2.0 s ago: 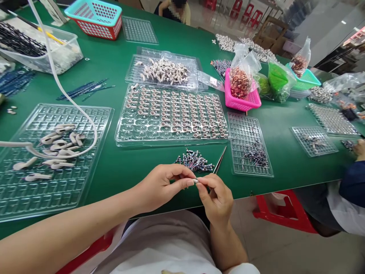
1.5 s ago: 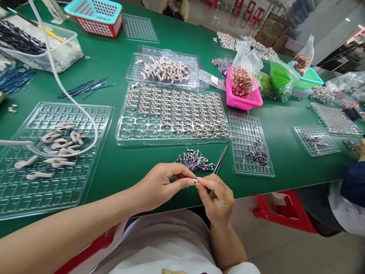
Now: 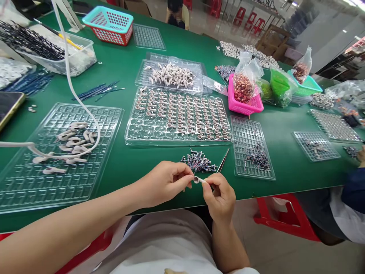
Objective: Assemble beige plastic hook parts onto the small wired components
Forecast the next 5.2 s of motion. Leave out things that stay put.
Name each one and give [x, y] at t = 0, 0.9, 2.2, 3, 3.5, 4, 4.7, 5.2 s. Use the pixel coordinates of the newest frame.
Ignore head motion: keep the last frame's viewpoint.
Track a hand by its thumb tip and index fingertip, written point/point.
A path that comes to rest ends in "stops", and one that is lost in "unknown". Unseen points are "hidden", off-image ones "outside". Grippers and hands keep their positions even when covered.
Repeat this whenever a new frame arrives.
small dark wired component: hidden hidden hidden [210, 172] [196, 178] [199, 179] [198, 176] [201, 176]
left hand: [194, 178]/[192, 187] [188, 183]/[186, 187] [152, 110]/[150, 115] [198, 165]/[197, 170] [190, 167]/[191, 175] [198, 180]/[192, 184] [201, 174]/[192, 178] [193, 175]/[194, 179]
right hand: [205, 183]/[204, 186] [202, 188]/[200, 185] [212, 189]/[212, 183] [216, 173]/[213, 176] [206, 185]/[202, 183] [203, 184]/[203, 181] [203, 181]/[201, 181] [206, 181]/[203, 182]

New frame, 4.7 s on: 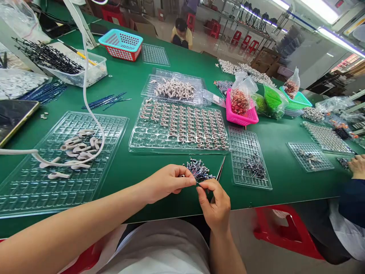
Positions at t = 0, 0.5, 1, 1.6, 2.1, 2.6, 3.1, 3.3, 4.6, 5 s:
beige plastic hook part: hidden hidden hidden hidden [192, 176] [195, 177] [195, 177] [193, 177] [194, 180] [196, 183]
small dark wired component: [197, 183] [199, 184] [204, 186] [209, 183] [207, 181] [205, 182] [203, 181] [202, 180] [201, 182] hidden
left hand: [200, 181]/[191, 185] [192, 183]/[193, 186] [191, 183]/[193, 189] [189, 171]/[196, 173] [198, 176]/[199, 178] [200, 174]/[195, 180] [199, 175]/[196, 180] [198, 176]/[197, 181] [198, 183]/[200, 179] [197, 185]/[201, 180]
right hand: [201, 189]/[200, 188] [204, 189]/[202, 189] [209, 189]/[206, 191] [212, 188]/[212, 186] [213, 189]/[213, 186] [210, 189]/[209, 187] [208, 188]/[207, 187] [207, 188]/[206, 187] [205, 187]/[203, 186] [203, 188]/[200, 184]

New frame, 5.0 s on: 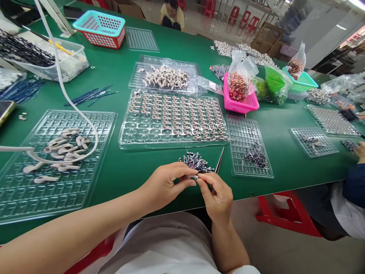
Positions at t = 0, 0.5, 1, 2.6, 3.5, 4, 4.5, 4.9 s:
left hand: [193, 179]/[198, 174] [193, 182]/[199, 176] [193, 184]/[201, 179] [189, 177]/[194, 181] [121, 119]/[122, 115] [148, 112]/[144, 107] [175, 143]/[174, 140] [191, 168]/[193, 168]
right hand: [200, 182]/[197, 178] [200, 184]/[199, 180] [199, 185]/[199, 182] [205, 181]/[204, 187] unknown

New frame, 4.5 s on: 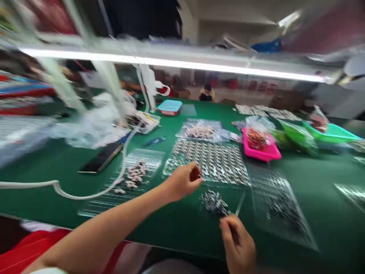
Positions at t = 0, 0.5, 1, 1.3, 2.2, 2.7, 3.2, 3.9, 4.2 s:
beige plastic hook part: hidden [210, 201] [208, 201] [206, 201] [201, 203] hidden hidden [204, 201] [210, 203]
small dark wired component: hidden [230, 215] [229, 218] [215, 220] [215, 214] [217, 215] [220, 219] [227, 217] [227, 216]
left hand: [202, 180]/[202, 177] [213, 204]/[214, 206] [211, 204]/[213, 205] [206, 200]/[210, 207] [216, 209]/[209, 217] [210, 212]/[211, 218] [209, 213]/[208, 221] [207, 203]/[211, 209] [212, 206]/[216, 210]
right hand: [227, 230]/[224, 231] [237, 223]/[233, 220] [237, 225]/[232, 225] [224, 227]/[220, 221] [219, 222]/[217, 217] [221, 222]/[219, 224] [227, 222]/[224, 230] [231, 223]/[229, 224] [233, 224]/[232, 222]

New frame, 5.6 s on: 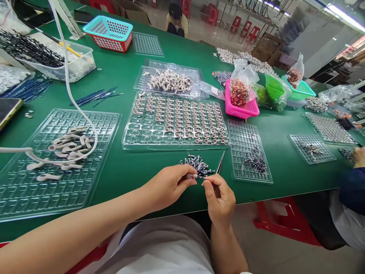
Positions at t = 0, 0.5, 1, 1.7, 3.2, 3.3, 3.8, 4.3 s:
beige plastic hook part: [192, 176] [193, 177] [194, 179] [195, 178] [196, 183] [196, 183] [195, 184] [201, 179]
left hand: [193, 178]/[197, 179] [193, 180]/[197, 176] [193, 179]/[197, 177] [194, 179]/[198, 176] [196, 184]/[200, 180] [196, 184]/[200, 181] [197, 185]/[202, 180] [194, 182]/[198, 180]
right hand: [207, 184]/[204, 183] [204, 183]/[201, 183] [201, 183]/[197, 180] [200, 185]/[197, 178] [201, 187]/[198, 184] [201, 187]/[198, 183] [201, 187]/[198, 186] [207, 183]/[206, 189]

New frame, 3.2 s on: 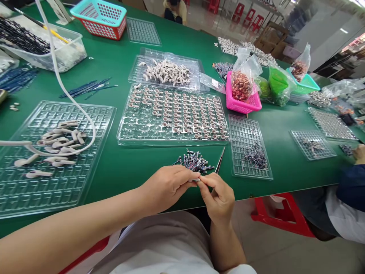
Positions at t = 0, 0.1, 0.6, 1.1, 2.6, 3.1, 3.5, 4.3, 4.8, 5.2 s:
small dark wired component: hidden hidden hidden hidden hidden hidden hidden [211, 169] [195, 187] [195, 182]
left hand: [195, 181]/[200, 177] [195, 181]/[200, 177] [197, 182]/[201, 177] [194, 179]/[197, 176] [132, 107]/[130, 108] [136, 102]/[132, 104] [180, 146]/[175, 147] [185, 168]/[190, 170] [198, 186]/[189, 192] [198, 184]/[188, 186]
right hand: [200, 184]/[198, 181] [200, 184]/[197, 180] [201, 183]/[198, 183] [207, 180]/[205, 185] unknown

